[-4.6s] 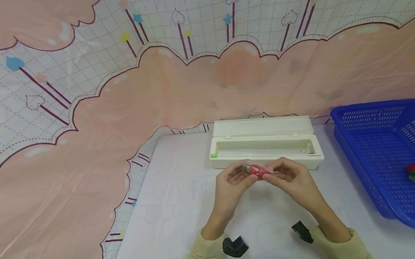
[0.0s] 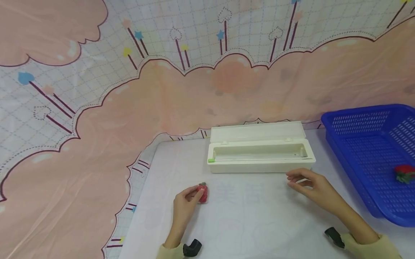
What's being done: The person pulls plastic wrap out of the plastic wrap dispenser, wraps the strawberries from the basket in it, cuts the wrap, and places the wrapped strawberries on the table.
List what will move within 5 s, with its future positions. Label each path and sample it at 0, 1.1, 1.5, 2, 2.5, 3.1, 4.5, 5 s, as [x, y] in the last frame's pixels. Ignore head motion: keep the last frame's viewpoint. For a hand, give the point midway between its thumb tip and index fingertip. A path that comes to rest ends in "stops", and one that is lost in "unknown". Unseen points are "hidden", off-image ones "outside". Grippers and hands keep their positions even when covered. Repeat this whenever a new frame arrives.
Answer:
left hand: [197, 188] [208, 167] [219, 161] [229, 155] [234, 155] [233, 154] [239, 155] [234, 154]
right hand: [283, 180] [284, 167] [279, 159] [271, 155] [265, 155] [263, 155] [264, 153] [265, 152]

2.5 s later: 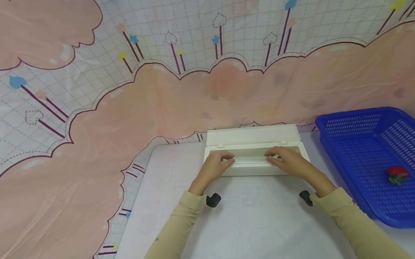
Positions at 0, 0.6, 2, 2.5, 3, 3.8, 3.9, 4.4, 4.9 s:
clear plastic wrap sheet: [250, 159] [249, 159] [252, 156] [249, 155] [245, 154] [243, 154] [244, 154] [251, 154] [255, 154]
left hand: [230, 158] [229, 157] [235, 158] [230, 157] [226, 153] [226, 149] [227, 149] [226, 149] [226, 155]
right hand: [261, 158] [259, 158] [260, 156] [261, 155] [255, 155] [247, 153] [250, 152] [270, 151] [276, 150]

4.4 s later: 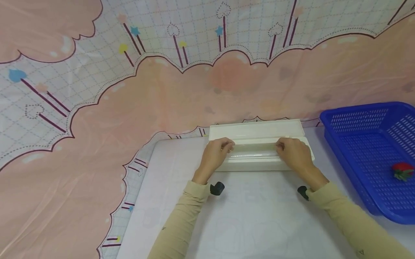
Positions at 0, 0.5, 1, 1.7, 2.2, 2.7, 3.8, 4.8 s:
left hand: [229, 144] [228, 150] [228, 148] [222, 150] [221, 148] [221, 149] [217, 145] [214, 139]
right hand: [273, 147] [280, 145] [280, 144] [283, 143] [283, 144] [286, 144] [289, 141] [286, 133]

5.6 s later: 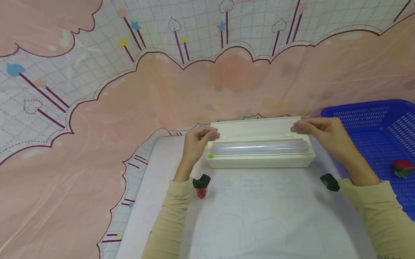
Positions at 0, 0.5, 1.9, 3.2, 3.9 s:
clear plastic wrap sheet: [255, 138] [257, 137] [258, 135] [262, 133] [262, 135]
left hand: [213, 131] [213, 129] [207, 126] [204, 121] [200, 120]
right hand: [293, 125] [297, 124] [308, 115] [321, 106] [328, 104]

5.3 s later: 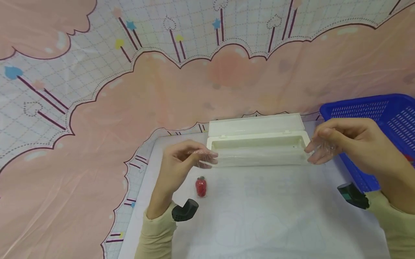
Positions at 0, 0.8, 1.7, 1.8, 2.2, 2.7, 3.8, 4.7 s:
clear plastic wrap sheet: [261, 155] [260, 190] [258, 196] [258, 197] [258, 198] [259, 199] [260, 205] [262, 208]
left hand: [204, 153] [218, 198] [226, 210] [227, 209] [227, 213] [225, 211] [228, 225] [226, 226]
right hand: [311, 136] [293, 186] [284, 214] [283, 214] [279, 213] [285, 223] [280, 215] [288, 216]

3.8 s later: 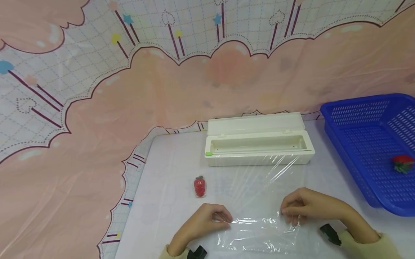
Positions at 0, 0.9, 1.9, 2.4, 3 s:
right hand: [279, 214] [287, 215] [294, 211] [313, 186] [343, 163]

